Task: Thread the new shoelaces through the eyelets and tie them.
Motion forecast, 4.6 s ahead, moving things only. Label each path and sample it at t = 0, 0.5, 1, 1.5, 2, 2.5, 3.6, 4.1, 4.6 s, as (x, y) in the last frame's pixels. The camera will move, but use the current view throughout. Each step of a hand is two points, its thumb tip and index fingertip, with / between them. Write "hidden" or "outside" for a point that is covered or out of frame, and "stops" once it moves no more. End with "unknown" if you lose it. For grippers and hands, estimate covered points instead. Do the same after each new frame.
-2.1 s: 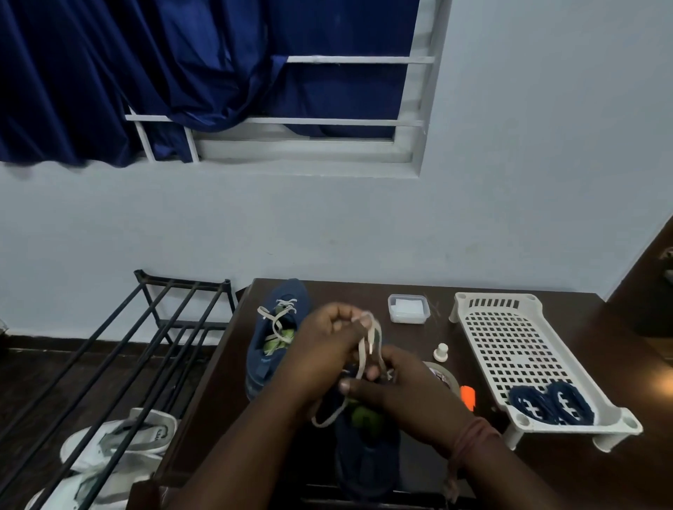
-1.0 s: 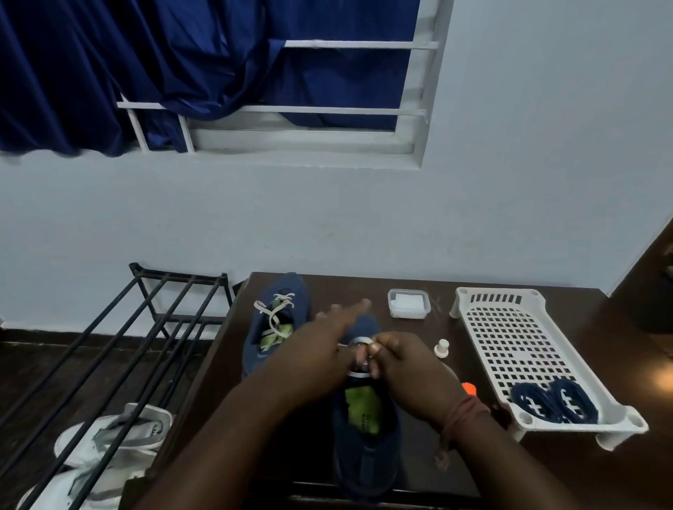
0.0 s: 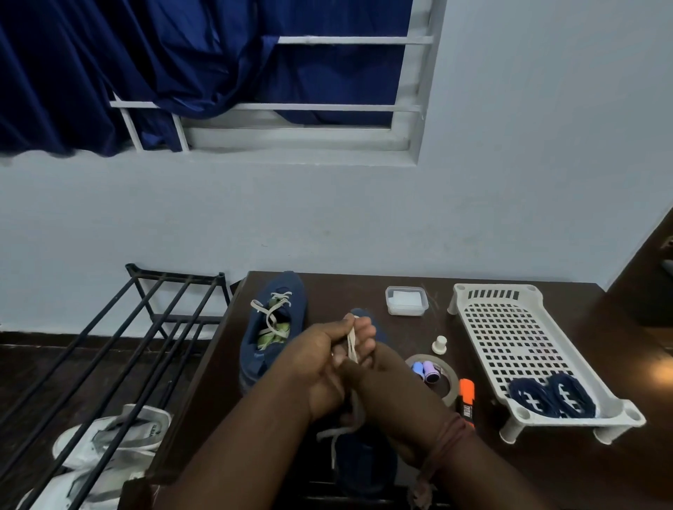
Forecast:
white shoelace: (352, 352) (368, 369) (372, 384) (364, 361) (365, 377) (363, 377) (357, 359) stops
left hand: (359, 321)/(374, 325) (348, 335)/(354, 336) (366, 370)/(382, 373) (359, 342)/(373, 337) (361, 357)/(383, 359) (366, 350)/(380, 362) (340, 379)/(337, 380) (348, 359)/(344, 346) (336, 376)/(333, 383)
right hand: (331, 351)/(333, 360) (424, 376)/(418, 382) (371, 340)/(372, 360) (379, 370)/(384, 387) (374, 377)/(365, 376) (375, 380)/(364, 375) (360, 421)/(366, 407) (366, 397)/(357, 378) (358, 392)/(363, 382)

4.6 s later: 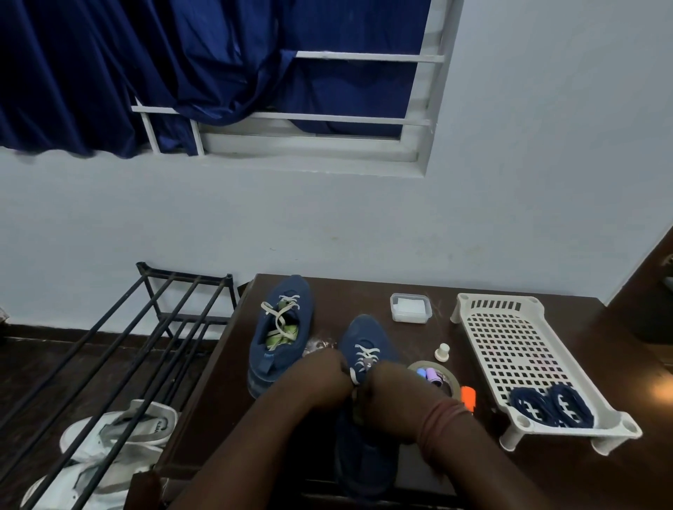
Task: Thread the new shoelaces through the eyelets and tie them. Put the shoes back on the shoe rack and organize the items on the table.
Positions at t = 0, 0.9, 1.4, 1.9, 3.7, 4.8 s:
navy sneaker with green insole: (280, 335) (283, 367) (288, 362) (293, 358) (61, 452) (95, 426)
navy sneaker with green insole: (363, 394) (332, 371) (336, 363) (342, 351) (33, 398) (67, 405)
white shoelace: (364, 361) (330, 342) (333, 345) (337, 342) (4, 382) (31, 389)
left hand: (343, 378)/(340, 385) (273, 383)/(267, 374) (270, 385)/(268, 369) (265, 379)/(235, 371) (50, 444)/(49, 447) (408, 377)/(408, 382)
right hand: (365, 394)/(369, 385) (349, 355)/(347, 351) (331, 374)/(355, 346) (336, 369)/(355, 358) (105, 373)/(104, 368) (420, 376)/(415, 385)

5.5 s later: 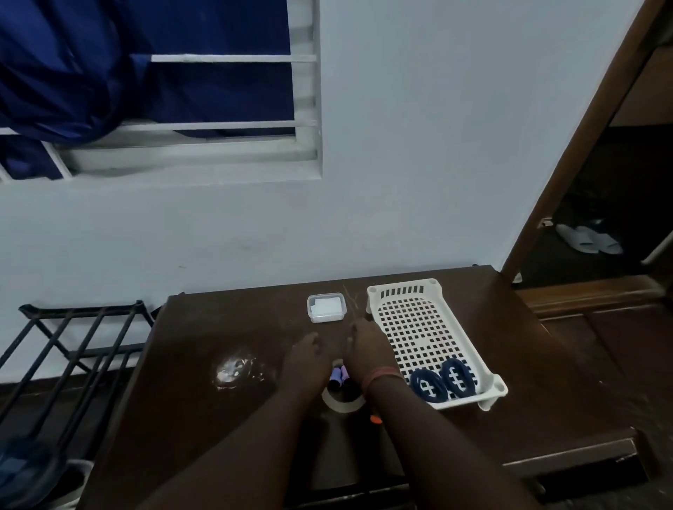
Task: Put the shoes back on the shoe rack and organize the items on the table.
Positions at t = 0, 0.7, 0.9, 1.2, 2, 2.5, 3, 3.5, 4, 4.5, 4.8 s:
small clear plastic box: (326, 307) (338, 292) (373, 288) (402, 298) (393, 306) (387, 305) (396, 303) stops
small white bottle: (356, 347) (356, 347) (356, 347) (356, 347) (356, 347) (356, 347) (348, 340) (428, 297) (423, 298) stops
small purple-capped bottle: (346, 375) (346, 375) (346, 375) (346, 375) (346, 375) (346, 375) (346, 375) (352, 369) (352, 365) (412, 326) (447, 303)
left hand: (331, 349)/(330, 339) (318, 293)/(325, 289) (353, 288)/(358, 282) (386, 301)/(399, 298) (326, 327)/(332, 321) (330, 335)/(338, 331) (338, 343)/(338, 357) (358, 367)/(349, 363) (356, 364)/(352, 363) (401, 333)/(394, 321) (364, 341)/(375, 336)
right hand: (351, 339)/(350, 337) (359, 288)/(356, 289) (400, 288)/(392, 285) (428, 299)/(419, 297) (409, 306)/(406, 297) (390, 309)/(383, 305) (355, 338)/(353, 333) (432, 301)/(429, 290) (432, 305)/(427, 288) (396, 323)/(393, 325) (444, 305)/(442, 306)

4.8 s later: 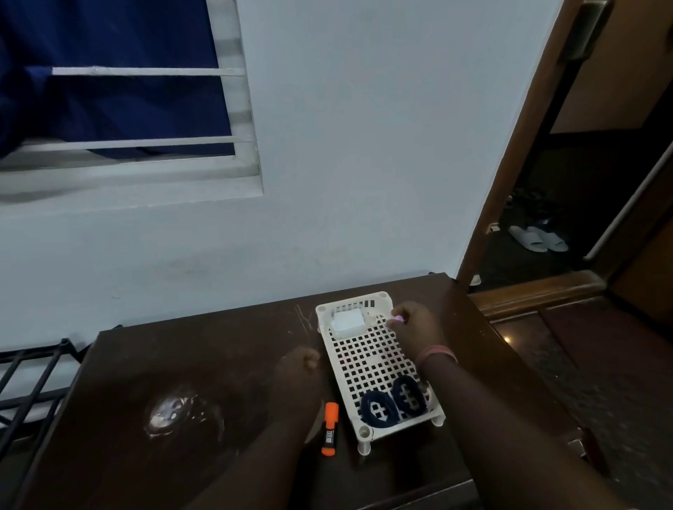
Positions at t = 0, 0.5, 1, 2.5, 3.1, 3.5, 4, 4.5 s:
small purple-capped bottle: (396, 319) (383, 316) stops
small blue-capped bottle: (285, 406) (290, 407) (318, 364) hidden (383, 329) stops
orange highlighter: (330, 429) (330, 429) (330, 429) (331, 392) (370, 364) (400, 343) (389, 342) hidden
roll of clear tape: (312, 421) (312, 421) (312, 421) (312, 421) (312, 421) (299, 415) (305, 384) (366, 360)
left hand: (311, 368)/(322, 362) (298, 413)/(296, 400) (323, 366)/(314, 354) (343, 389)/(322, 378) (377, 364)/(361, 362) (310, 402)/(289, 380) (328, 401)/(278, 352) (385, 376)/(341, 319)
right hand: (394, 321)/(392, 322) (386, 317)/(383, 305) (350, 328)/(354, 340) (370, 344)/(369, 349) (375, 378)/(376, 375) (400, 350)/(405, 350) (381, 334)/(384, 341) (376, 348)/(377, 350)

